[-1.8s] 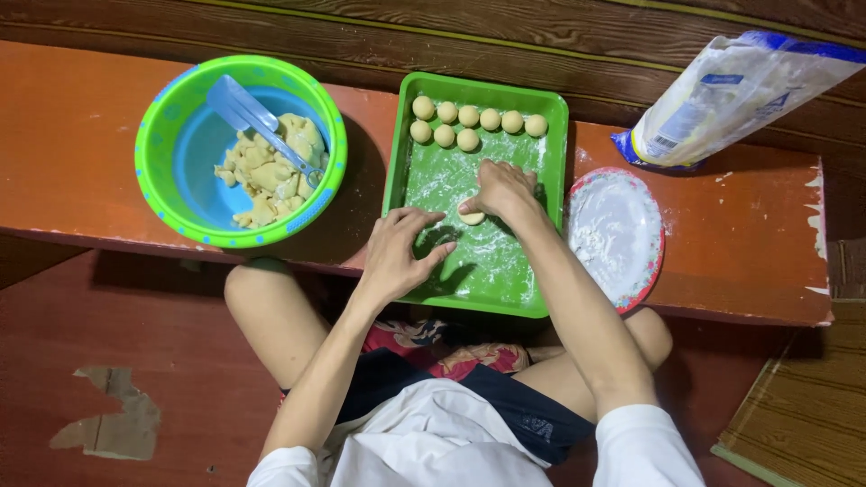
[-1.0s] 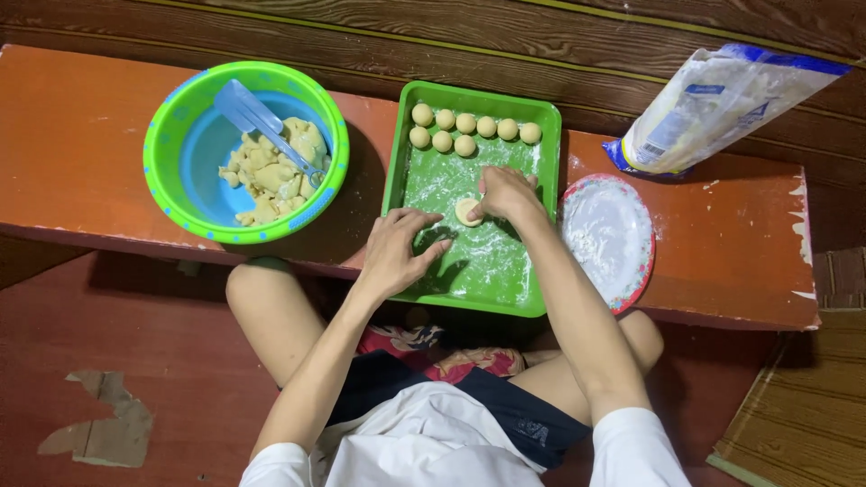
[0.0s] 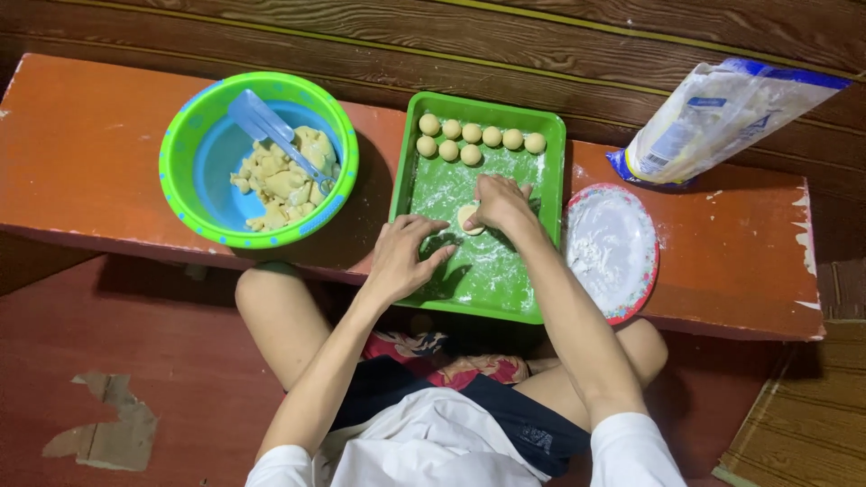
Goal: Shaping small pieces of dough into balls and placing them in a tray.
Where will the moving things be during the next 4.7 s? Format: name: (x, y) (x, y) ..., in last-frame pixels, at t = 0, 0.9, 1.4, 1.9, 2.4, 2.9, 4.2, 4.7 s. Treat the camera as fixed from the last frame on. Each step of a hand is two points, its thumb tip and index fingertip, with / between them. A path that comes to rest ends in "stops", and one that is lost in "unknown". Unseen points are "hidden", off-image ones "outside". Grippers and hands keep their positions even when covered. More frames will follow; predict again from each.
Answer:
right hand: (467, 230)/(478, 203) (465, 210)/(479, 193) (479, 215)/(489, 201) (479, 223)/(493, 211) (472, 232)/(486, 213) (463, 226)/(477, 195) (476, 216)/(494, 198) (467, 228)/(489, 196)

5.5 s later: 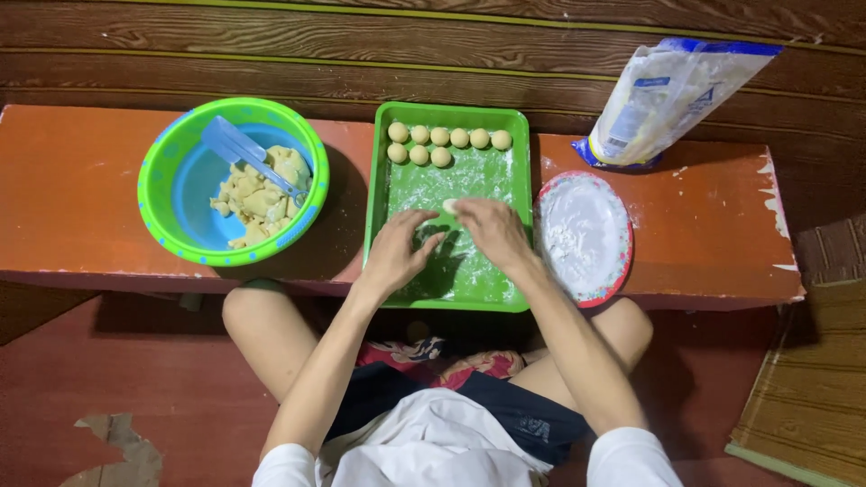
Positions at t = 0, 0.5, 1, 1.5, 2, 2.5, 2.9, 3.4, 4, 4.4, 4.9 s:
left hand: (439, 236)/(437, 214) (468, 289)/(464, 218) (469, 292)/(473, 213) (434, 243)/(430, 200) (431, 260)/(423, 221) (432, 265)/(424, 224) (430, 267)/(425, 226) (432, 268)/(427, 227) (432, 265)/(426, 226) (434, 264)/(427, 228) (439, 276)/(435, 217)
right hand: (459, 217)/(450, 210) (488, 219)/(482, 212) (487, 218)/(482, 211) (454, 254)/(452, 218) (444, 264)/(446, 220) (442, 259)/(441, 218) (431, 251)/(447, 206) (450, 249)/(459, 210) (448, 260)/(451, 218) (443, 260)/(444, 222) (444, 243)/(450, 205)

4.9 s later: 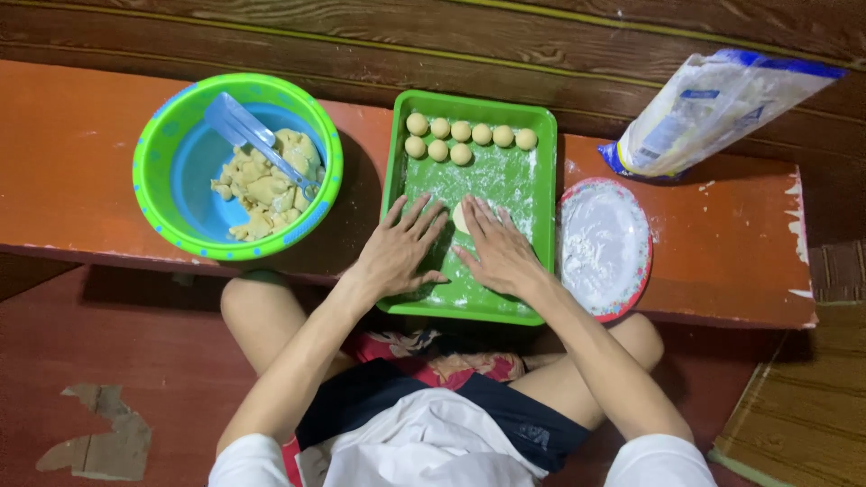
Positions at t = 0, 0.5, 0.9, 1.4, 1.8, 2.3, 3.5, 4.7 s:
left hand: (446, 279)/(446, 217) (456, 304)/(473, 222) (461, 305)/(480, 223) (466, 305)/(484, 223) (478, 299)/(491, 222) (480, 291)/(489, 215) (447, 263)/(435, 207) (454, 281)/(454, 210)
right hand: (454, 246)/(462, 205) (514, 220)/(506, 204) (507, 220)/(500, 206) (504, 223)/(498, 208) (507, 225)/(498, 211) (511, 226)/(504, 217) (461, 269)/(455, 228) (460, 236)/(464, 202)

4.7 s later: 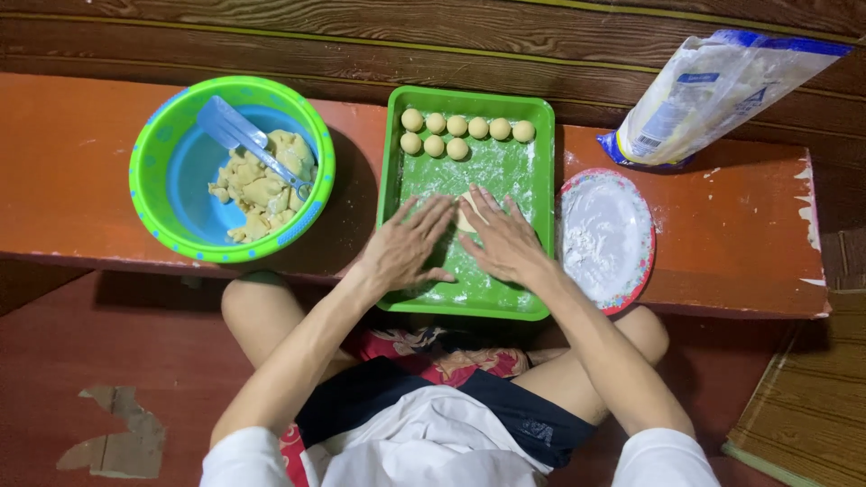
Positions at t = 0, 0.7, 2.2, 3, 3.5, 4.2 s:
flattened round piece of dough: (472, 212) (474, 212) (473, 212) (461, 227) (452, 240) (457, 237)
left hand: (456, 280)/(453, 208) (467, 305)/(485, 221) (465, 202)/(476, 192) (423, 222)/(429, 214) (422, 230)/(424, 224) (440, 306)/(453, 236)
right hand: (460, 234)/(462, 200) (514, 211)/(503, 203) (511, 211)/(501, 201) (474, 223)/(468, 212) (432, 280)/(435, 243) (475, 245)/(467, 202)

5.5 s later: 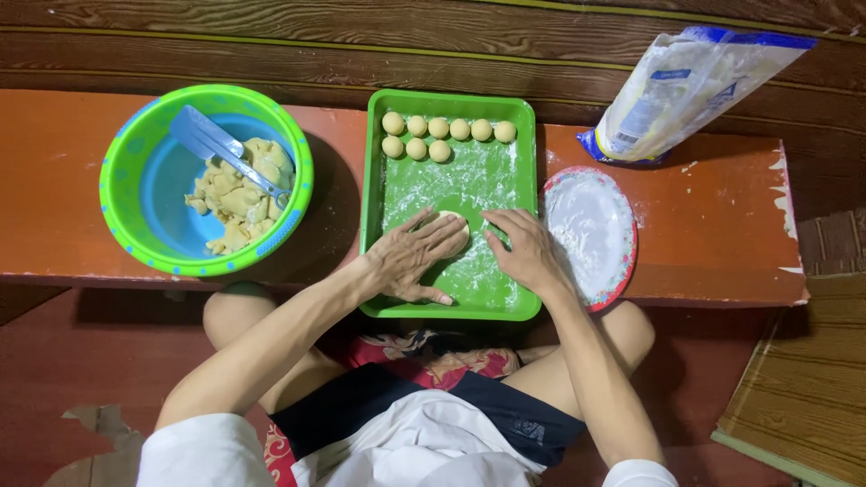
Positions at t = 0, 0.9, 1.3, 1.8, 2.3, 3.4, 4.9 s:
left hand: (449, 305)/(465, 233) (419, 227)/(414, 237) (418, 227)/(413, 237) (421, 231)/(417, 238) (421, 235)/(417, 242) (453, 308)/(465, 230) (415, 215)/(416, 212)
right hand: (487, 233)/(481, 215) (460, 276)/(445, 242) (452, 276)/(438, 248) (446, 265)/(447, 252) (434, 263)/(431, 228) (502, 227)/(500, 195) (450, 280)/(440, 240)

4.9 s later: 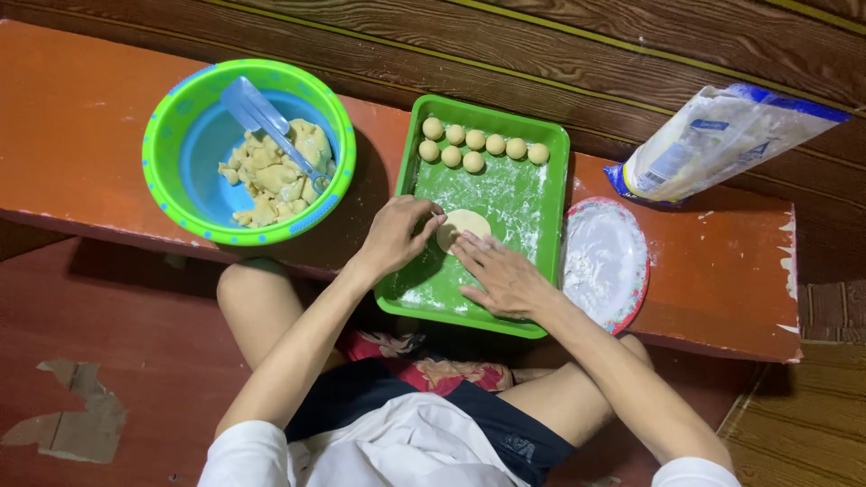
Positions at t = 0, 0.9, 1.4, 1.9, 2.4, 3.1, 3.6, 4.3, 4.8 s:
left hand: (439, 219)/(438, 216) (441, 221)/(423, 234) (456, 280)/(469, 225) (464, 295)/(485, 243) (478, 288)/(493, 228) (442, 221)/(442, 211) (445, 221)/(446, 210) (438, 236)/(447, 206) (452, 220)/(463, 211)
right hand: (460, 288)/(454, 247) (441, 264)/(454, 237) (501, 248)/(503, 211) (511, 244)/(508, 223) (510, 244)/(511, 217) (465, 279)/(459, 246) (444, 283)/(445, 246) (443, 255)/(458, 215) (470, 236)/(479, 207)

